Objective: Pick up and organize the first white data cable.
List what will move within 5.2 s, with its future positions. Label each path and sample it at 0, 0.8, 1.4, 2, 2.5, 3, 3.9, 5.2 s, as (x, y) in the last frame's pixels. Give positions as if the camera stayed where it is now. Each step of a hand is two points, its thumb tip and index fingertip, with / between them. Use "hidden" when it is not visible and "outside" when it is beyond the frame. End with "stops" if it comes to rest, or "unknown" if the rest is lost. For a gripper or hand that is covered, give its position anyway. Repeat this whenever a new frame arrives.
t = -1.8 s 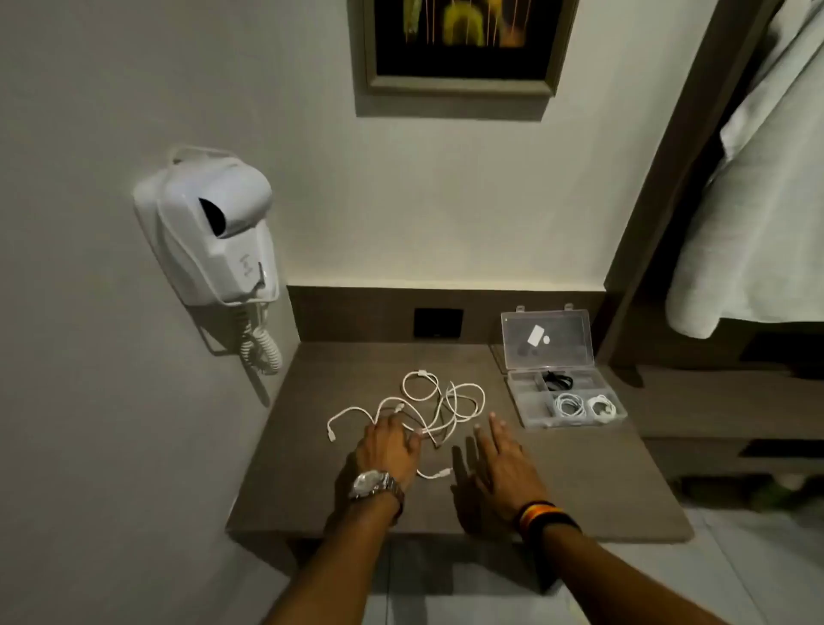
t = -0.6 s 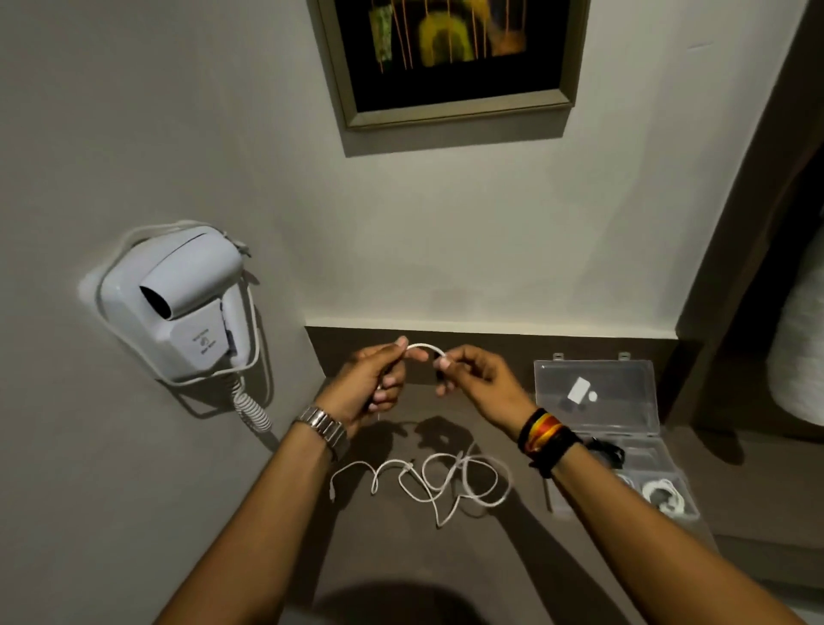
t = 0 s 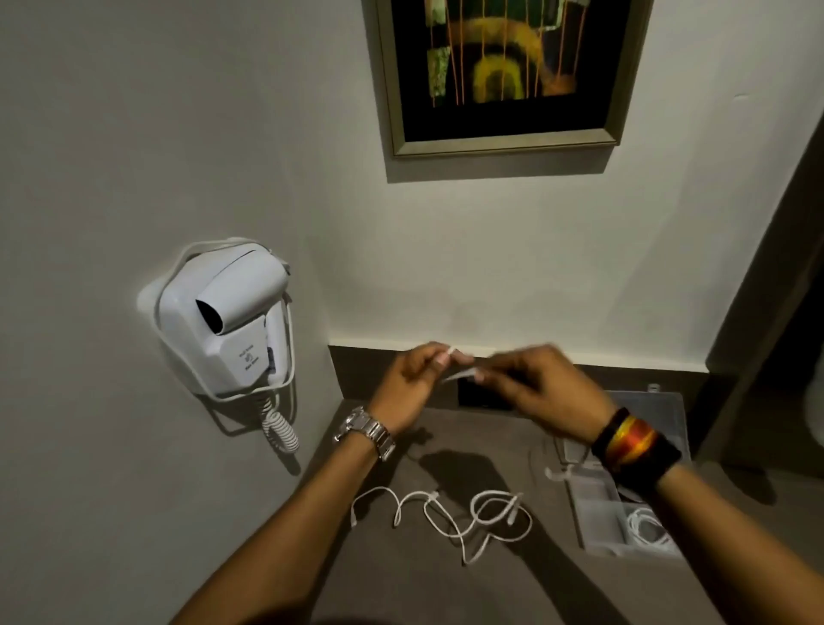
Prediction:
white data cable: (469, 372) (484, 356) (471, 371) (453, 366) (479, 382) (431, 368) (432, 379) (446, 392)
left hand: (446, 353)/(462, 361) (430, 336)/(435, 349) (388, 303)/(401, 311) (396, 301)/(406, 298) (469, 361)/(484, 384) (421, 336)/(438, 352) (425, 364)/(436, 387) (436, 367)/(428, 387)
right hand: (476, 374)/(465, 375) (483, 364)/(489, 372) (481, 376)/(468, 363) (490, 406)/(482, 410) (491, 346)/(497, 354) (450, 415)/(465, 431) (458, 378)/(445, 376) (457, 391)/(451, 379)

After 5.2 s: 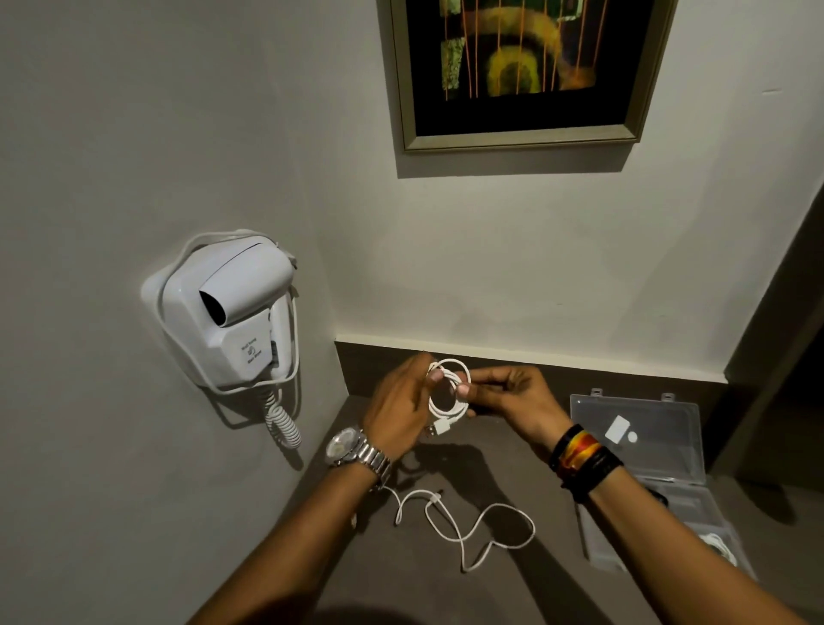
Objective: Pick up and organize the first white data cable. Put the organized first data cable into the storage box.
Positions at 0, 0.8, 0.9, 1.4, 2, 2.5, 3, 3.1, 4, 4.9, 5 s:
white data cable: (448, 392) (449, 388) (446, 388) (442, 383) (455, 390) (460, 411) (462, 411) (464, 415) (602, 502) (606, 539) (606, 539)
left hand: (438, 366)/(430, 386) (439, 364)/(449, 385) (437, 364)/(442, 388) (425, 356)/(432, 380) (439, 369)/(451, 392) (433, 389)/(438, 413) (455, 401)/(449, 414) (461, 406)/(445, 418) (596, 513)/(595, 496) (490, 536)/(475, 528) (495, 517)/(484, 521)
right hand: (460, 391)/(453, 379) (470, 376)/(453, 378) (457, 384)/(444, 387) (463, 429)/(471, 430) (470, 401)/(444, 397) (471, 416)/(462, 420) (475, 416)/(459, 417) (477, 420)/(461, 420) (624, 496)/(622, 496) (528, 513)/(520, 500) (515, 515)/(509, 503)

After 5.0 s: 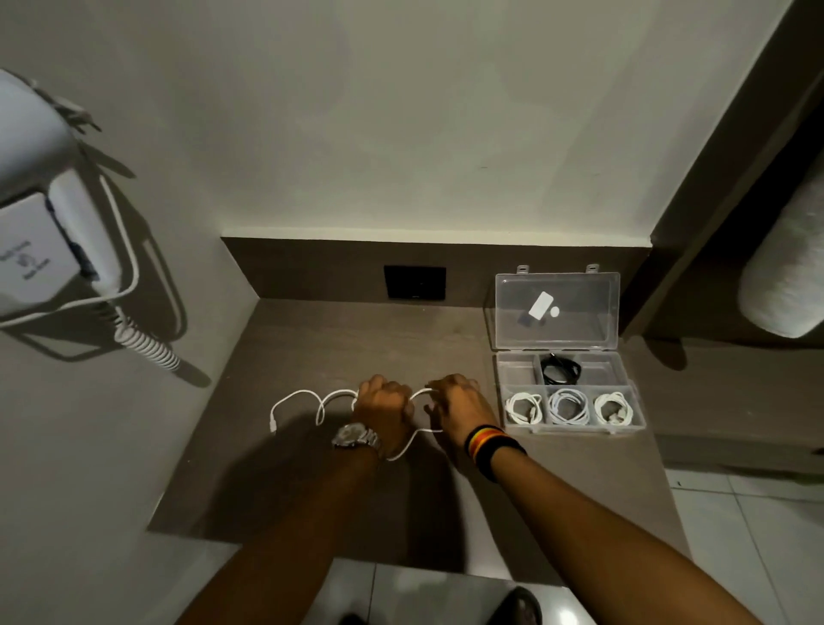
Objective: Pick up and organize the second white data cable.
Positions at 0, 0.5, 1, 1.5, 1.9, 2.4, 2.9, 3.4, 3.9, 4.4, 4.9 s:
white data cable: (367, 410) (422, 410) (357, 365) (358, 310) (306, 312) (280, 301) (254, 295) (240, 320) (311, 307) (351, 301) (357, 312)
left hand: (414, 407)/(403, 412) (313, 298)/(321, 322) (341, 315)/(359, 347) (337, 288)/(352, 318) (277, 241)/(307, 262) (244, 254)/(277, 270) (229, 264)/(257, 285) (259, 291)/(288, 311) (302, 283)/(310, 312) (331, 276)/(343, 304) (337, 290)/(348, 318)
right hand: (434, 402)/(430, 391) (448, 295)/(441, 306) (365, 285)/(370, 289) (368, 296)/(365, 301) (342, 367)/(375, 394) (319, 357)/(314, 378) (304, 275)/(307, 299) (250, 276)/(266, 286) (341, 265)/(327, 284) (407, 266)/(397, 269) (380, 285)/(378, 282)

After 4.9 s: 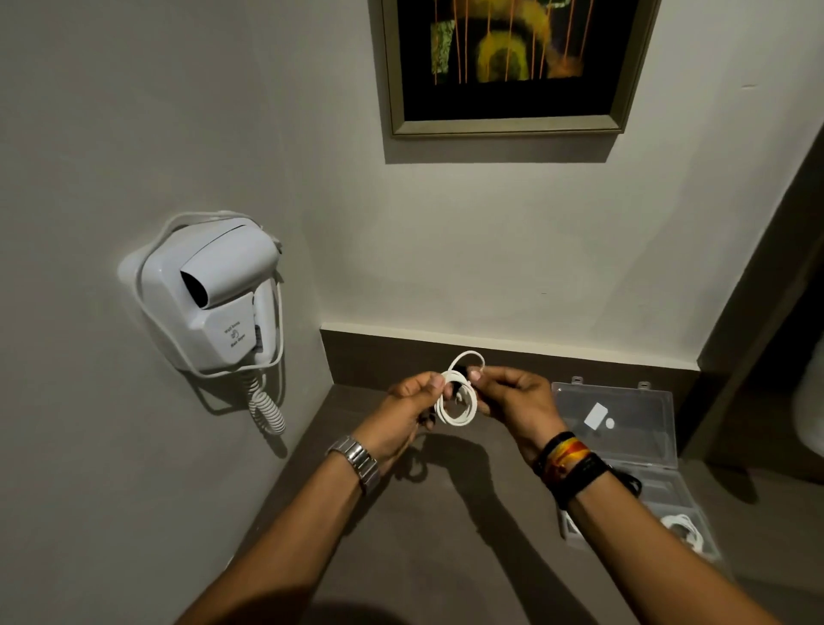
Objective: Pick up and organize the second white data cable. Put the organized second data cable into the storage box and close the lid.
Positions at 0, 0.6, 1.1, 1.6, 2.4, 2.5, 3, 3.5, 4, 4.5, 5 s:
white data cable: (457, 394) (445, 390) (453, 384) (463, 382) (453, 416) (455, 420) (533, 428) (586, 471) (577, 475) stops
clear plastic storage box: (624, 469) (624, 469) (624, 469) (624, 469) (624, 469) (624, 469) (624, 469) (624, 469) (624, 469) (629, 467) (628, 508)
left hand: (441, 376)/(451, 398) (432, 367)/(439, 390) (435, 370)/(448, 386) (450, 368)/(467, 384) (443, 401)/(440, 403) (451, 414)/(445, 408) (515, 421)/(521, 419) (575, 468)/(583, 464) (583, 423)/(563, 403) (601, 408)/(568, 406) (592, 533)/(612, 502)
right hand: (470, 377)/(467, 374) (432, 420)/(436, 405) (477, 404)/(473, 397) (466, 402)/(460, 371) (462, 425)/(456, 405) (466, 427)/(459, 407) (550, 428)/(559, 419) (600, 469)/(613, 464) (644, 460)/(641, 456) (678, 446)/(677, 433) (683, 561)/(667, 513)

